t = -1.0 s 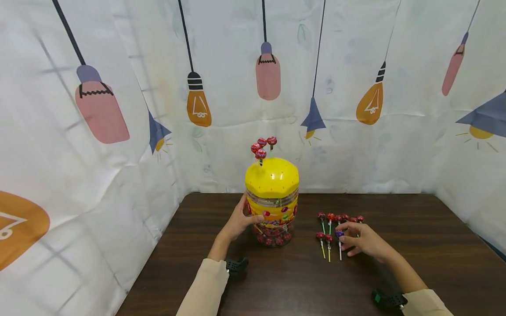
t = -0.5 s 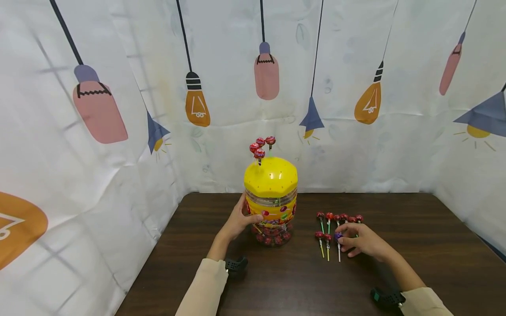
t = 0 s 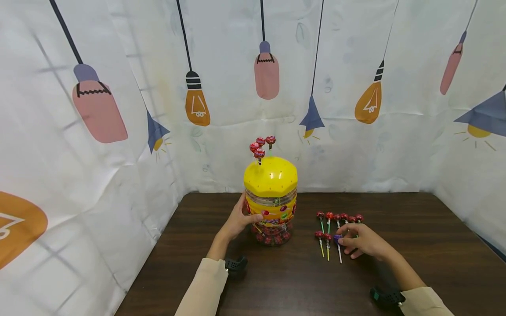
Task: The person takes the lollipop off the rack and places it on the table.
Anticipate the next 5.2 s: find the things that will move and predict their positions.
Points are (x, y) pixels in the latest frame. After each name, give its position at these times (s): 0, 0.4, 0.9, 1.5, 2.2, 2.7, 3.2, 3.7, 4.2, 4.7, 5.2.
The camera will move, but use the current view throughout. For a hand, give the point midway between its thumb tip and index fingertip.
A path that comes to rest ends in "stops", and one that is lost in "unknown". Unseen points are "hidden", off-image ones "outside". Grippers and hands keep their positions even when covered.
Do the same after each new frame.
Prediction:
red lollipop with light green stick: (270, 142) (270, 142) (270, 142) (270, 142) (270, 142) (269, 142) (271, 137) (275, 135) (283, 141) (300, 154) (326, 180)
right hand: (332, 241) (336, 235) (331, 217) (287, 158) (263, 139) (261, 140) (262, 135) (266, 132) (274, 138) (292, 152) (320, 179)

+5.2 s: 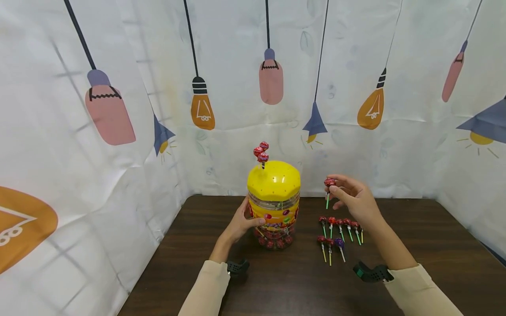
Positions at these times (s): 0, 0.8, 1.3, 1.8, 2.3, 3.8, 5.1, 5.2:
red lollipop with light green stick: (329, 184) (348, 215) (352, 228) (350, 236) (349, 238) (347, 245) stops
right hand: (323, 183) (344, 214) (347, 227) (346, 235) (344, 239) (345, 237) (275, 145) (271, 143)

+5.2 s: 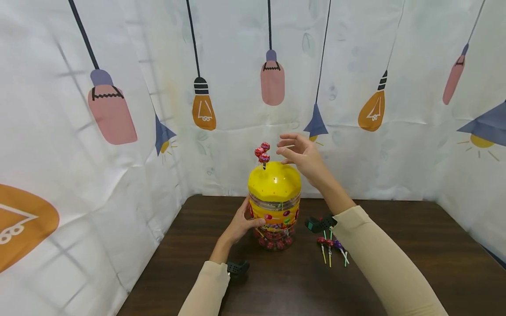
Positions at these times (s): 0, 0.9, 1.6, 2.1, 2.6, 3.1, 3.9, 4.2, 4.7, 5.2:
pink-red lollipop with green stick: (265, 147) (265, 147) (269, 141) (284, 147) (308, 172) (331, 195) (354, 221) (357, 229) (356, 237) (356, 242)
right hand: (272, 143) (256, 146) (260, 139) (275, 144) (300, 170) (324, 194) (347, 222) (349, 228) (349, 238) (349, 244)

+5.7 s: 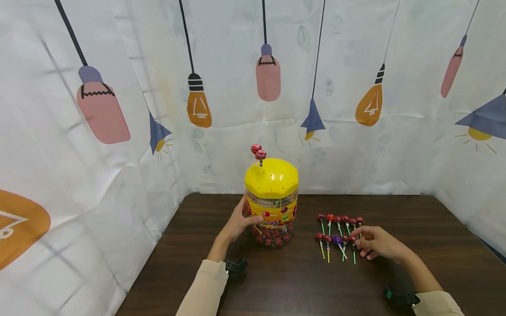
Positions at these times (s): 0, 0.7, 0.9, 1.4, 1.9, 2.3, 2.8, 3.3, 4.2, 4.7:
pink-red lollipop with yellow stick: (261, 156) (261, 156) (261, 156) (261, 156) (261, 156) (260, 157) (259, 156) (265, 150) (301, 168) (327, 189)
right hand: (347, 241) (343, 220) (328, 209) (283, 163) (255, 153) (251, 156) (249, 156) (255, 148) (292, 167) (319, 188)

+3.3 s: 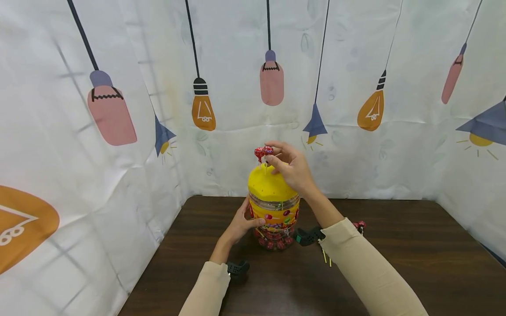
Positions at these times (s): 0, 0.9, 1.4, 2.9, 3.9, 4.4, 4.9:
pink-red lollipop with yellow stick: (268, 153) (303, 171) (328, 192) (368, 220) (363, 244) (363, 246) (364, 249)
right hand: (258, 151) (295, 170) (321, 191) (362, 221) (359, 243) (359, 248) (359, 249)

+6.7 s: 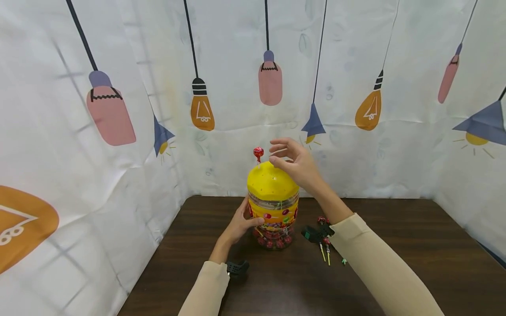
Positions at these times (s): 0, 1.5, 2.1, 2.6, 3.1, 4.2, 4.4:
red lollipop with white stick: (259, 154) (258, 153) (261, 146) (276, 155) (308, 176) (360, 210) (365, 213)
right hand: (263, 151) (248, 152) (253, 144) (268, 154) (300, 175) (355, 211) (360, 213)

